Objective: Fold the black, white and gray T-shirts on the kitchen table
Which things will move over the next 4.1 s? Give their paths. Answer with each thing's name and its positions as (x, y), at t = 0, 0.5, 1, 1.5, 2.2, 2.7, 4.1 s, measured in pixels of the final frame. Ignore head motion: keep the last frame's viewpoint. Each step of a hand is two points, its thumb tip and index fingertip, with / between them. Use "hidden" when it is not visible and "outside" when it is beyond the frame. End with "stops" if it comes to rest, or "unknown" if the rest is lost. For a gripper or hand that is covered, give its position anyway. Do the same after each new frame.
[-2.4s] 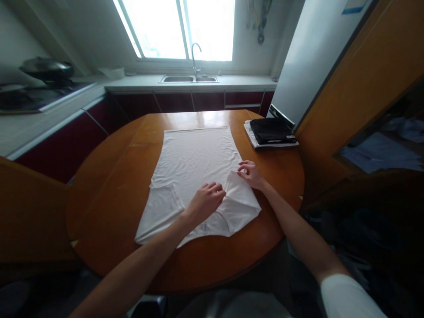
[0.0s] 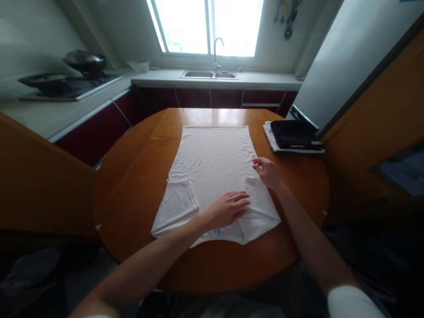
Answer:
left hand: (247, 212)/(252, 206) (246, 212)/(251, 209) (246, 212)/(251, 209) (246, 211)/(251, 208) (245, 208)/(251, 205) (196, 166)/(205, 159) (182, 205)/(187, 193)
right hand: (253, 167)/(251, 163) (252, 170)/(253, 172) (252, 171)/(252, 174) (252, 170)/(255, 173) (250, 171)/(254, 175) (260, 168)/(252, 159) (249, 199)/(247, 190)

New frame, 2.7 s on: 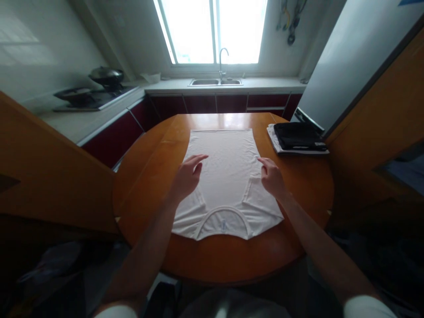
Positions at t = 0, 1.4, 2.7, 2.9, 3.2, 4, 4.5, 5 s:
white T-shirt: (224, 178) (222, 181) (222, 183) (222, 184) (222, 187) (224, 206) (224, 184) (224, 177)
left hand: (203, 165)/(211, 159) (190, 201)/(194, 190) (163, 226)/(177, 223) (166, 228)/(174, 227) (164, 236)/(173, 235) (159, 241)/(163, 238) (180, 189)/(179, 187) (184, 175)/(182, 174)
right hand: (263, 168)/(255, 159) (252, 197)/(251, 188) (279, 222)/(271, 220) (279, 223)/(272, 221) (281, 227)/(274, 228) (293, 227)/(291, 228) (266, 181)/(266, 182) (264, 171)/(265, 171)

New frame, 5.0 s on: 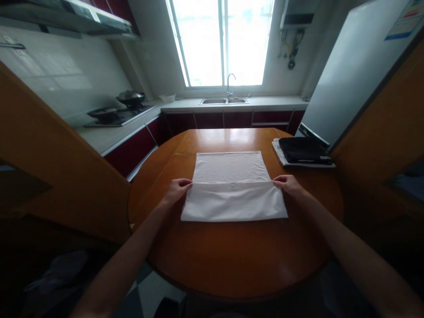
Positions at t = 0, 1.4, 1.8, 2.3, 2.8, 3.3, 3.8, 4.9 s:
left hand: (195, 183)/(193, 183) (218, 188)/(216, 179) (189, 179)/(191, 180) (190, 179)/(192, 181) (192, 179)/(194, 181) (193, 178)/(194, 179) (210, 184)/(212, 177) (195, 184)/(195, 183)
right hand: (271, 181)/(273, 182) (248, 186)/(250, 176) (271, 181)/(275, 181) (269, 177)/(271, 177) (273, 178)/(273, 179) (271, 180)/(273, 178) (263, 180)/(263, 173) (269, 181)/(270, 182)

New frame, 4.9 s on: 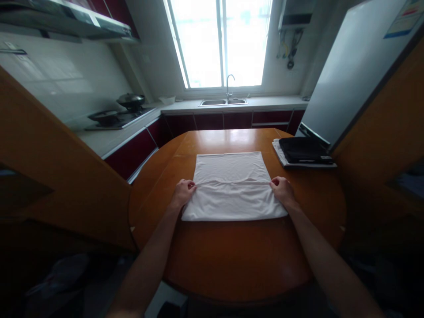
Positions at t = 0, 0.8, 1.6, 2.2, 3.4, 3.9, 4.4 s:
left hand: (196, 187)/(195, 186) (195, 181)/(196, 180) (219, 193)/(218, 183) (222, 196)/(221, 184) (232, 207)/(234, 193) (231, 207)/(233, 192) (209, 194)/(213, 187)
right hand: (270, 183)/(271, 184) (270, 178)/(271, 180) (248, 190)/(249, 179) (246, 192)/(246, 181) (239, 201)/(237, 187) (258, 185)/(263, 176) (270, 183)/(267, 177)

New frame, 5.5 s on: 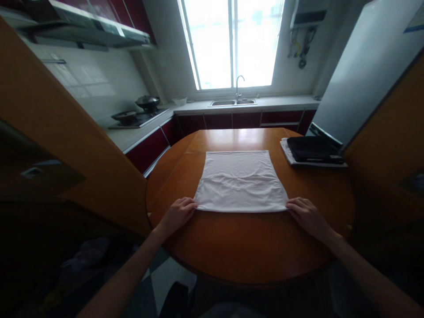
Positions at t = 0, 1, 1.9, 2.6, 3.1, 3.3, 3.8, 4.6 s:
white T-shirt: (239, 183) (238, 199) (237, 194) (235, 194) (234, 195) (235, 194) (235, 194) (228, 192)
left hand: (194, 209)/(198, 209) (189, 181)/(191, 181) (203, 174)/(205, 171) (240, 185)/(239, 175) (241, 187)/(240, 177) (241, 187)/(240, 177) (243, 188)/(241, 178) (238, 184)/(237, 175)
right hand: (289, 210)/(284, 209) (282, 176)/(282, 177) (270, 170)/(268, 170) (251, 182)/(254, 172) (261, 175)/(264, 167) (257, 179)/(261, 170) (249, 183)/(250, 173) (261, 175)/(267, 168)

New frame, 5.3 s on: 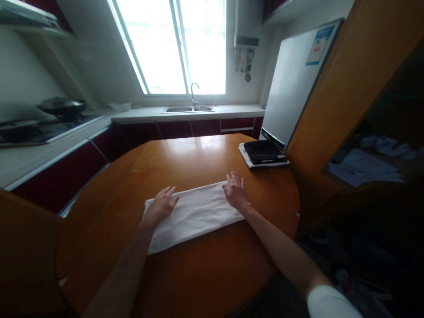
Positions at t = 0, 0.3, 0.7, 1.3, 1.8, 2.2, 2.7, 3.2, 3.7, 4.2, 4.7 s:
white T-shirt: (195, 212) (193, 213) (194, 214) (204, 210) (212, 210) (217, 205) (225, 201) stops
left hand: (177, 197)/(175, 189) (155, 201)/(151, 204) (154, 204)/(148, 203) (189, 201)/(185, 190) (194, 194)/(201, 190) (197, 198)/(199, 196) (220, 220)/(225, 217) stops
right hand: (224, 185)/(227, 175) (220, 188)/(220, 179) (219, 190)/(217, 181) (191, 215)/(187, 214) (200, 206)/(200, 196) (227, 190)/(221, 184) (236, 187)/(231, 182) (237, 190)/(233, 185) (244, 189)/(245, 187) (252, 215)/(249, 215) (251, 215)/(249, 215)

